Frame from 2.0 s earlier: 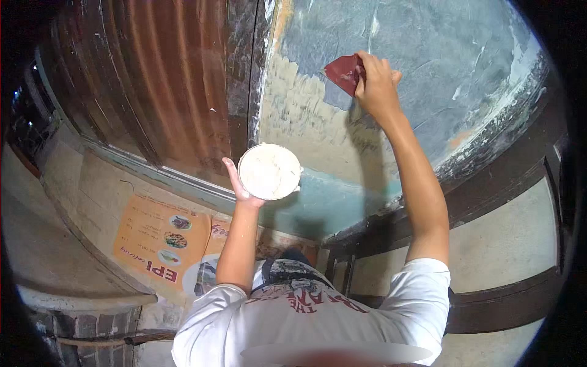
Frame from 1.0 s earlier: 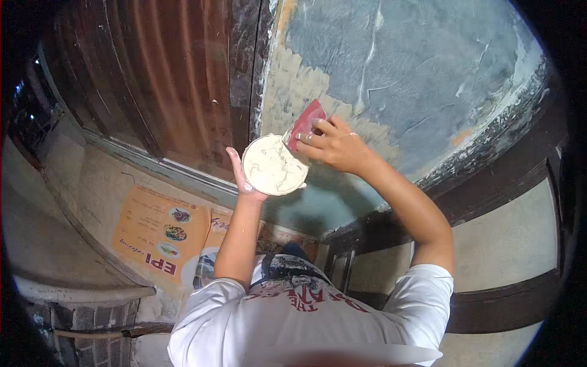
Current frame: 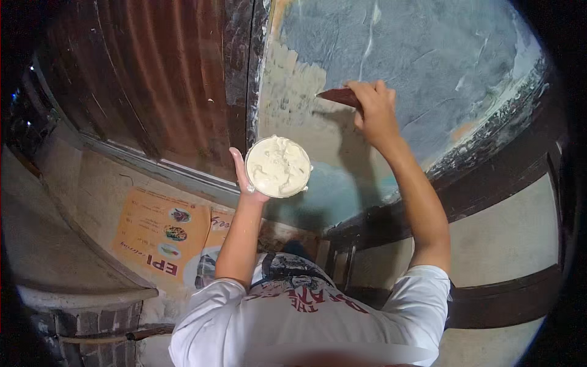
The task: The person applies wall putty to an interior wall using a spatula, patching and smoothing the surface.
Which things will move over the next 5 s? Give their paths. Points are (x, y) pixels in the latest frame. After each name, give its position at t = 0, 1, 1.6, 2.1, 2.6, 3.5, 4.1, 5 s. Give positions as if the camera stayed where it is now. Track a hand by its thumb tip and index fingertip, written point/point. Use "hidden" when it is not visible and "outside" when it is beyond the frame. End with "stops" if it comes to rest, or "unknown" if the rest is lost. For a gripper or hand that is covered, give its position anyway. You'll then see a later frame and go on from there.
round tub of white putty: (278, 167) (275, 166) (272, 166) (271, 167) (270, 167) (266, 167) (271, 164) (279, 169)
red plastic putty spatula: (341, 96) (352, 78) (353, 68) (351, 81) (344, 91) (353, 87) (317, 121) (314, 131)
left hand: (229, 149)/(276, 139) (227, 150)/(271, 138) (225, 150)/(268, 138) (223, 152)/(266, 141) (222, 154)/(265, 142) (218, 153)/(260, 141) (221, 145)/(270, 133) (229, 145)/(278, 136)
right hand: (357, 107)/(346, 87) (366, 79)/(361, 62) (370, 71)/(365, 54) (365, 80)/(361, 64) (359, 87)/(354, 73) (367, 83)/(365, 72) (336, 137)/(318, 130) (323, 157)/(309, 147)

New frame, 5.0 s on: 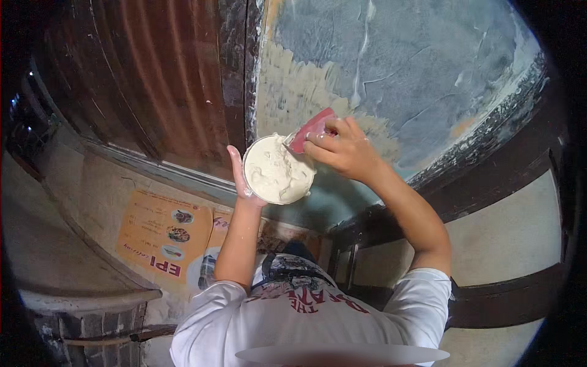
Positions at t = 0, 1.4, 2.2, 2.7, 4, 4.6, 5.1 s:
red plastic putty spatula: (312, 130) (362, 86) (366, 81) (365, 75) (372, 79) (365, 102) (360, 103)
left hand: (228, 146)/(277, 136) (222, 150)/(269, 139) (224, 147)/(271, 136) (221, 149)/(267, 137) stops
right hand: (322, 157)/(307, 147) (376, 86)/(374, 73) (377, 77)/(377, 65) (378, 72)/(377, 58) (383, 78)/(381, 65) (380, 91)/(380, 80) (375, 96)/(374, 85)

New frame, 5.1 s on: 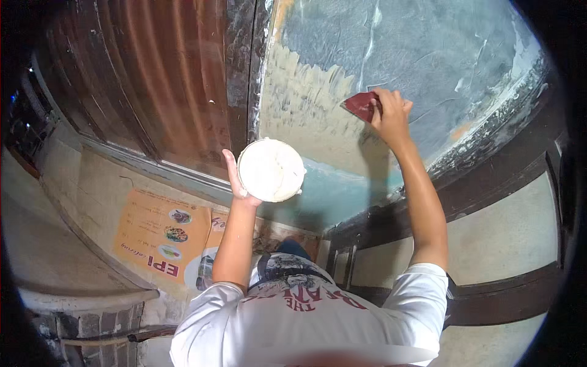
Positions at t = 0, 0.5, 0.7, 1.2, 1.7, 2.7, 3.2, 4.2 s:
round tub of white putty: (271, 170) (271, 172) (275, 172) (279, 174) (287, 171) (293, 164) (288, 165) (291, 170)
red plastic putty spatula: (361, 106) (330, 125) (309, 136) (306, 137) (360, 114) (370, 93) (377, 84) (326, 131)
left hand: (222, 151)/(266, 140) (222, 151)/(271, 140) (224, 150)/(274, 140) (229, 150)/(278, 141) (240, 146)/(287, 141) (248, 140)/(293, 136) (242, 141)/(286, 135) (241, 143)/(291, 136)
right hand: (376, 99)/(375, 89) (353, 130)/(341, 115) (327, 157)/(311, 146) (322, 162)/(305, 153) (376, 124)/(366, 105) (384, 94)/(382, 79) (392, 82)/(391, 71) (329, 155)/(318, 148)

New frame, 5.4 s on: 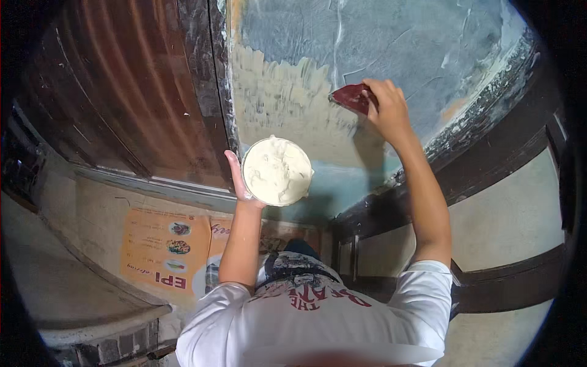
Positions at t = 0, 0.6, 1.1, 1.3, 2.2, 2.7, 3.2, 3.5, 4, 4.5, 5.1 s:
round tub of white putty: (276, 172) (275, 169) (272, 169) (272, 168) (274, 183) (280, 186) (297, 181) (309, 175) (305, 168) (300, 166) (298, 164)
red plastic putty spatula: (353, 97) (357, 83) (355, 90) (353, 85) (306, 137) (304, 145) (333, 152) (348, 134) (359, 101) (357, 103) (353, 107)
left hand: (223, 153)/(273, 139) (223, 151)/(270, 138) (220, 151)/(267, 138) (219, 151)/(266, 137) (217, 165)/(267, 148) (223, 163)/(276, 148) (241, 159)/(294, 145) (254, 154)/(305, 141) (252, 153)/(298, 137) (247, 151)/(292, 135) (245, 150)/(290, 135)
right hand: (368, 93)/(363, 80) (372, 81)/(368, 68) (369, 84)/(365, 72) (367, 81)/(363, 69) (333, 146)/(314, 135) (318, 175)/(304, 165) (348, 169)/(332, 159) (372, 147)/(361, 131) (372, 104)/(369, 92) (371, 103)/(368, 91) (365, 103)/(362, 92)

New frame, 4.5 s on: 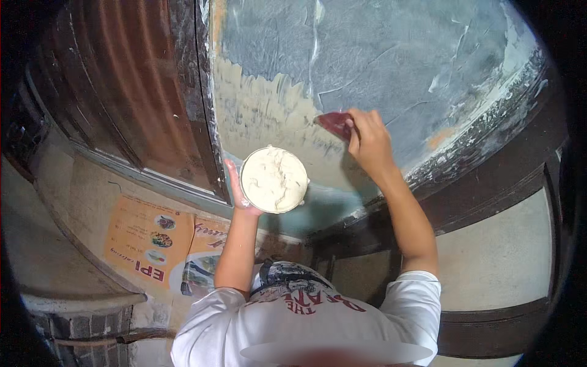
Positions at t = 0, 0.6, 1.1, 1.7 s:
round tub of white putty: (273, 180) (272, 178) (268, 181) (260, 184)
red plastic putty spatula: (337, 124) (333, 127) (332, 125) (357, 114)
left hand: (224, 159)/(271, 149) (222, 158)/(269, 148) (219, 159)/(266, 150) (210, 163)/(257, 153)
right hand: (351, 124)/(349, 112) (346, 124)/(344, 113) (345, 123)/(343, 112) (373, 111)/(373, 100)

